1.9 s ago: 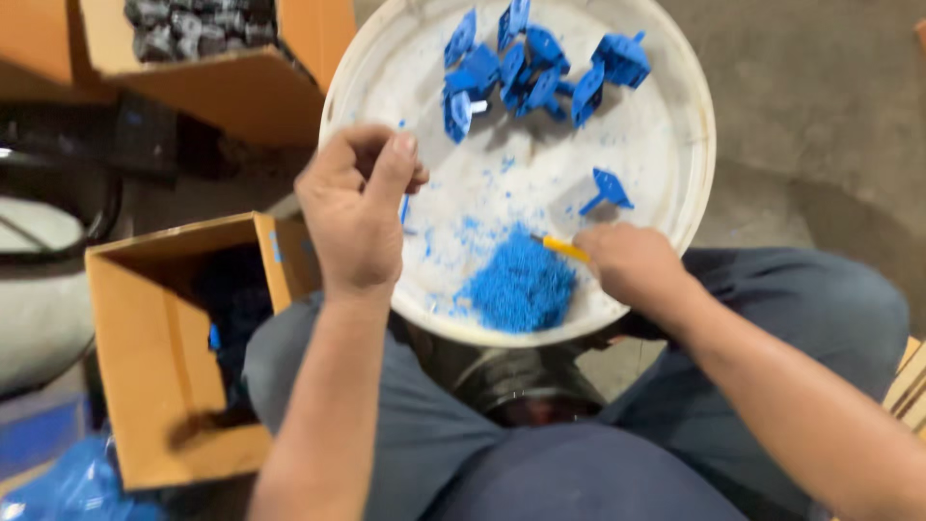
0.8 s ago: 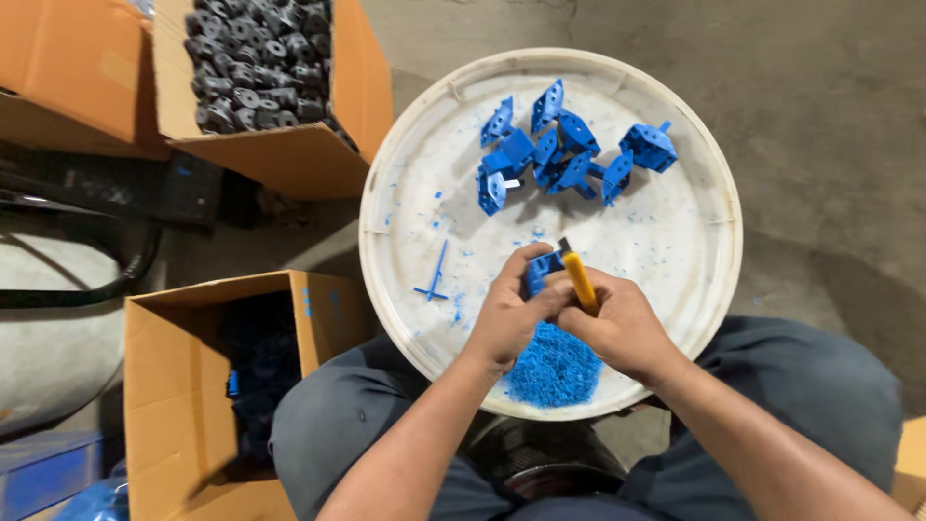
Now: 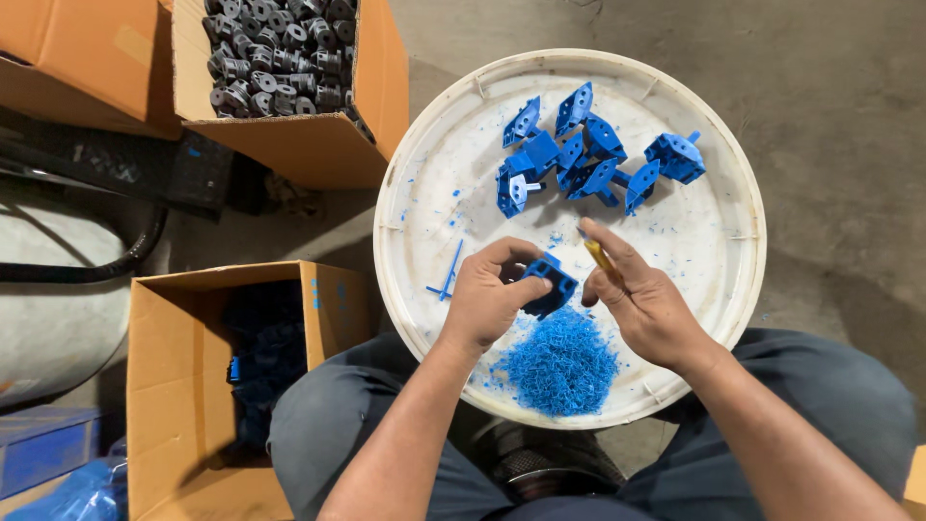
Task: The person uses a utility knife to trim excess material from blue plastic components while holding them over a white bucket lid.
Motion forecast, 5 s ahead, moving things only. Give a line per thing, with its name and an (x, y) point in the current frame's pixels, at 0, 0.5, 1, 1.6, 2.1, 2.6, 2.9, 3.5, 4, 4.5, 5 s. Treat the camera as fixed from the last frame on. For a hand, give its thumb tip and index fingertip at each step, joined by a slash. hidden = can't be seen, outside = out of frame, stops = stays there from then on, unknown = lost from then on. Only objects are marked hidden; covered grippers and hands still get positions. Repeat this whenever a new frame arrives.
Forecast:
blue plastic component: (548, 285) (543, 293) (547, 306) (553, 311) (553, 308) (547, 289) (549, 300) (547, 303) (550, 297) (551, 292) (557, 295)
yellow utility knife: (603, 262) (580, 283) (582, 293) (578, 303) (578, 318) (590, 294) (592, 281) (578, 296) (575, 313) (573, 287) (575, 303)
left hand: (545, 283)/(543, 256) (533, 241)/(547, 251) (541, 257)/(543, 248) (544, 265)/(550, 255) (545, 264)/(549, 256) (531, 245)/(540, 249) (533, 251)/(554, 276) (536, 255)/(553, 283) (540, 254)/(538, 285) (534, 252)/(534, 281) (541, 258)/(538, 289)
right hand: (593, 280)/(584, 228) (584, 291)/(569, 279) (540, 351)/(568, 290) (542, 352)/(578, 308) (541, 345)/(590, 332) (562, 306)/(570, 303) (554, 314)/(577, 283) (544, 326)/(579, 303) (544, 322)/(572, 331) (545, 319)/(578, 293) (544, 319)/(579, 305)

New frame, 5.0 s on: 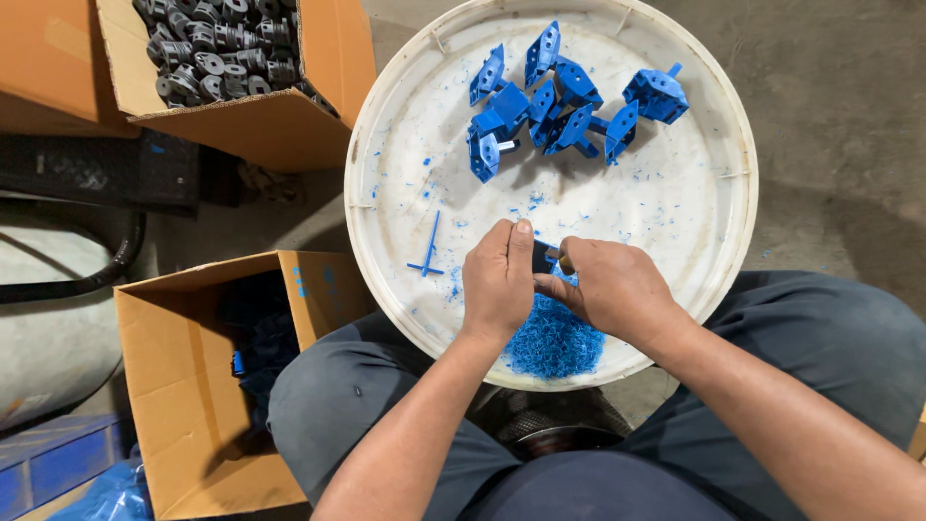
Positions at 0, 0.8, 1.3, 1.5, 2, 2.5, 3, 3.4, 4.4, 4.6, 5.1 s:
blue plastic component: (543, 258) (528, 239) (532, 243) (532, 241) (528, 253) (532, 265) stops
yellow utility knife: (564, 263) (560, 255) (563, 264) (561, 271) (568, 244) (559, 254) (561, 253) (561, 257) (561, 268) (562, 260) (563, 259)
left hand: (523, 221)/(524, 253) (521, 240)/(519, 232) (527, 247)/(522, 237) (527, 246)/(522, 236) (521, 216)/(525, 230) (528, 222)/(529, 245) (532, 221)/(531, 245) (536, 221)/(534, 247) (536, 215)/(535, 240) stops
right hand: (534, 283)/(570, 265) (528, 281)/(562, 269) (526, 282)/(574, 284) (527, 279)/(571, 288) (531, 291)/(565, 247) (525, 316)/(566, 263) (528, 309)/(569, 266) (528, 315)/(575, 271) (529, 306)/(570, 275) (528, 306)/(568, 269) (528, 311)/(568, 268)

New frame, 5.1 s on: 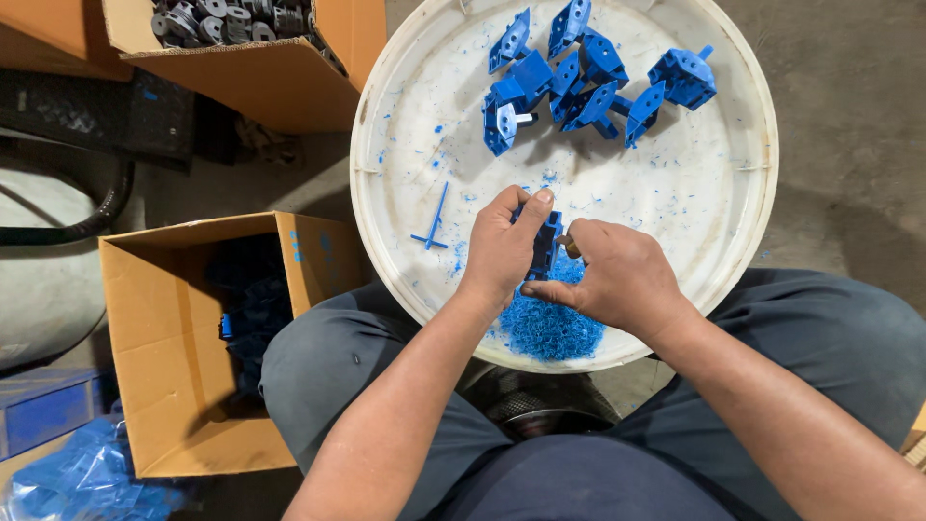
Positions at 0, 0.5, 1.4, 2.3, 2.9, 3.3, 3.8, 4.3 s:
blue plastic component: (544, 245) (541, 242) (530, 221) (527, 211) (536, 224) (539, 224) (539, 226) (540, 232)
left hand: (545, 195)/(545, 220) (540, 191)/(540, 218) (493, 191)/(506, 203) (497, 183)/(503, 178) (531, 189)/(528, 204) (533, 189)/(528, 205) (536, 187)/(527, 206) (544, 193)/(529, 215)
right hand: (530, 293)/(574, 253) (526, 292)/(575, 267) (530, 257)/(564, 261) (535, 263)/(565, 248) (532, 269)/(575, 246) (536, 265)/(577, 244) (537, 264)/(577, 242) (534, 275)/(574, 253)

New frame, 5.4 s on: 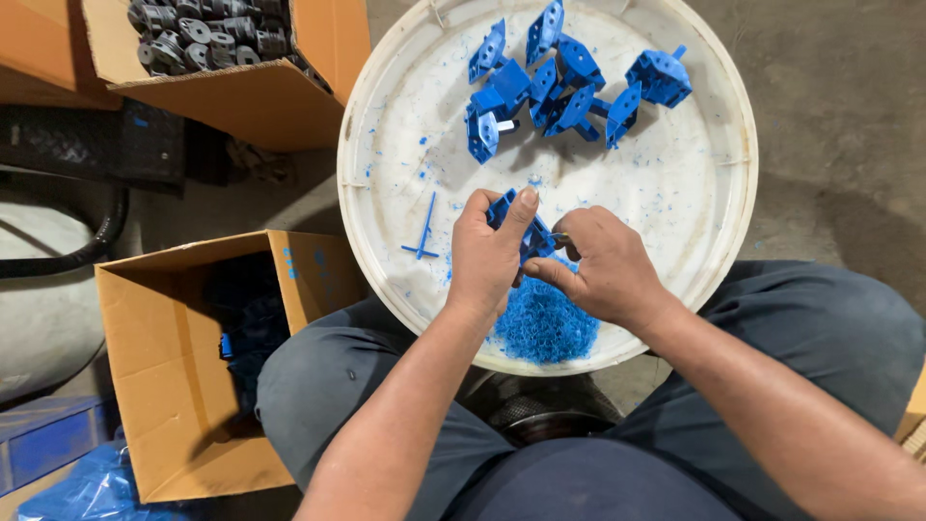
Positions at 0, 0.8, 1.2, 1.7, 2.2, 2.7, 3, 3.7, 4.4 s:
blue plastic component: (530, 232) (529, 228) (529, 228) (519, 225) (527, 237) (533, 238) (531, 239) (527, 259) (523, 268)
yellow utility knife: (563, 242) (566, 238) (564, 241) (571, 227) (599, 236) (599, 249) (564, 252) (555, 254) (547, 257)
left hand: (529, 192)/(519, 215) (528, 189)/(518, 213) (538, 195)/(517, 219) (519, 181)/(510, 208) (540, 197)/(524, 217) (544, 201)/(532, 212) (541, 204)/(531, 210) (526, 209)/(523, 202) (531, 223)/(526, 208)
right hand: (527, 274)/(563, 247) (526, 272)/(569, 245) (529, 273)/(566, 243) (531, 267)/(565, 231) (525, 282)/(562, 248) (528, 283)/(581, 269) (525, 290)/(562, 253) (525, 297)/(544, 247) (517, 310)/(556, 270)

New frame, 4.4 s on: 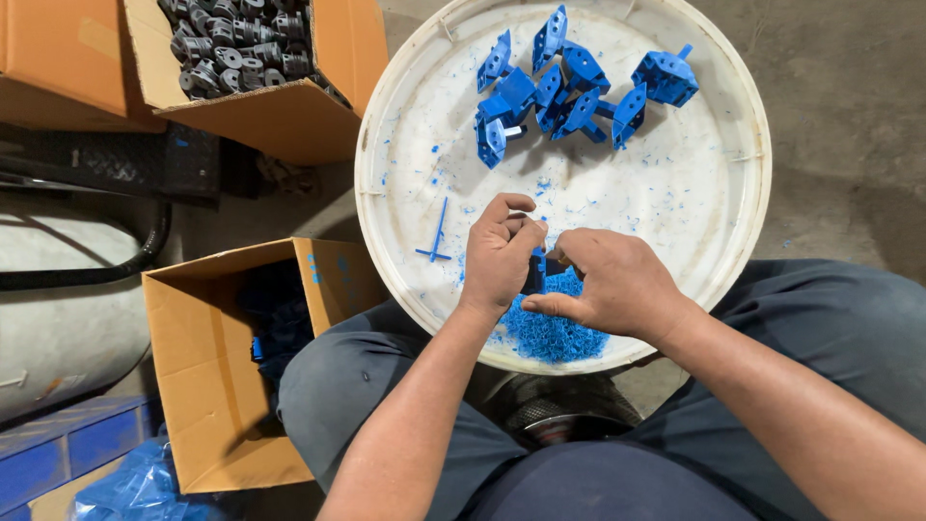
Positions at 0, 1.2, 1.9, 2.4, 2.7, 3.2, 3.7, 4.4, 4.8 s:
blue plastic component: (535, 269) (531, 267) (537, 265) (537, 261) (540, 261) (532, 243) (528, 229) (528, 236) (525, 237)
yellow utility knife: (557, 258) (560, 257) (558, 263) (557, 267) (607, 270) (577, 240) (572, 233) (564, 242) (563, 243)
left hand: (542, 225)/(537, 211) (538, 221)/(530, 207) (537, 217)/(532, 208) (539, 214)/(530, 205) (537, 212)/(528, 204) (520, 199)/(516, 203) (525, 219)/(539, 216) (526, 226)/(546, 219) (522, 227)/(544, 220)
right hand: (528, 310)/(567, 271) (524, 305)/(566, 268) (522, 299)/(571, 292) (524, 296)/(572, 281) (523, 295)/(573, 288) (552, 254)/(556, 235) (533, 271)/(566, 249) (529, 270)/(553, 250) (527, 270)/(534, 235)

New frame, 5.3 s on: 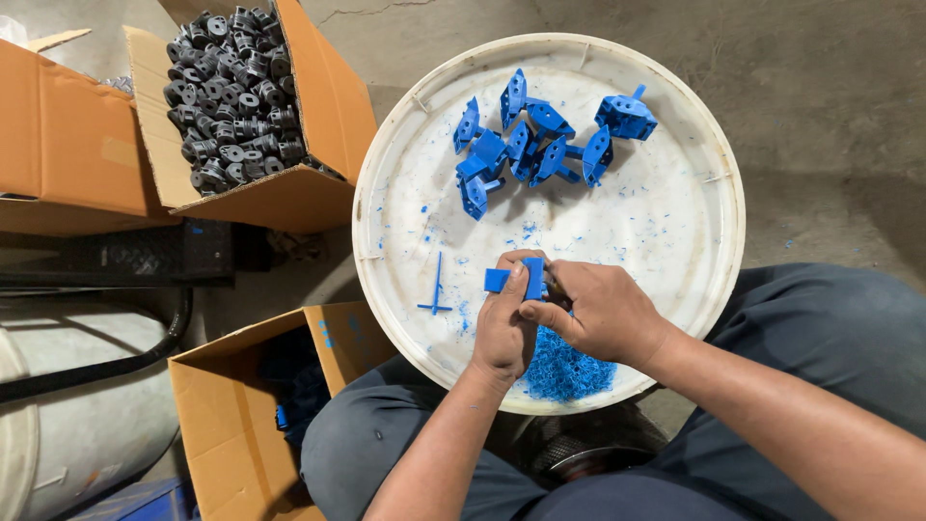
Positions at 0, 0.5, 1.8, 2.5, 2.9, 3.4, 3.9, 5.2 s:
blue plastic component: (519, 278) (534, 288) (542, 294) (537, 289) (541, 289) (521, 260) (523, 264) (525, 280)
yellow utility knife: (553, 287) (572, 273) (562, 270) (556, 275) (571, 291) (553, 273) (555, 284) hidden
left hand: (513, 266)/(539, 261) (509, 252)/(550, 269) (523, 246)/(543, 265) (520, 240)/(536, 267) (524, 243)/(525, 279) (515, 266)/(512, 267) (523, 276)/(518, 275) (501, 230)/(511, 259)
right hand: (522, 314)/(554, 295) (550, 297)/(544, 254) (541, 329)/(574, 279) (537, 335)/(566, 280) (543, 316)/(582, 308) (526, 302)/(564, 289) (529, 300)/(573, 301) (553, 283)/(545, 276)

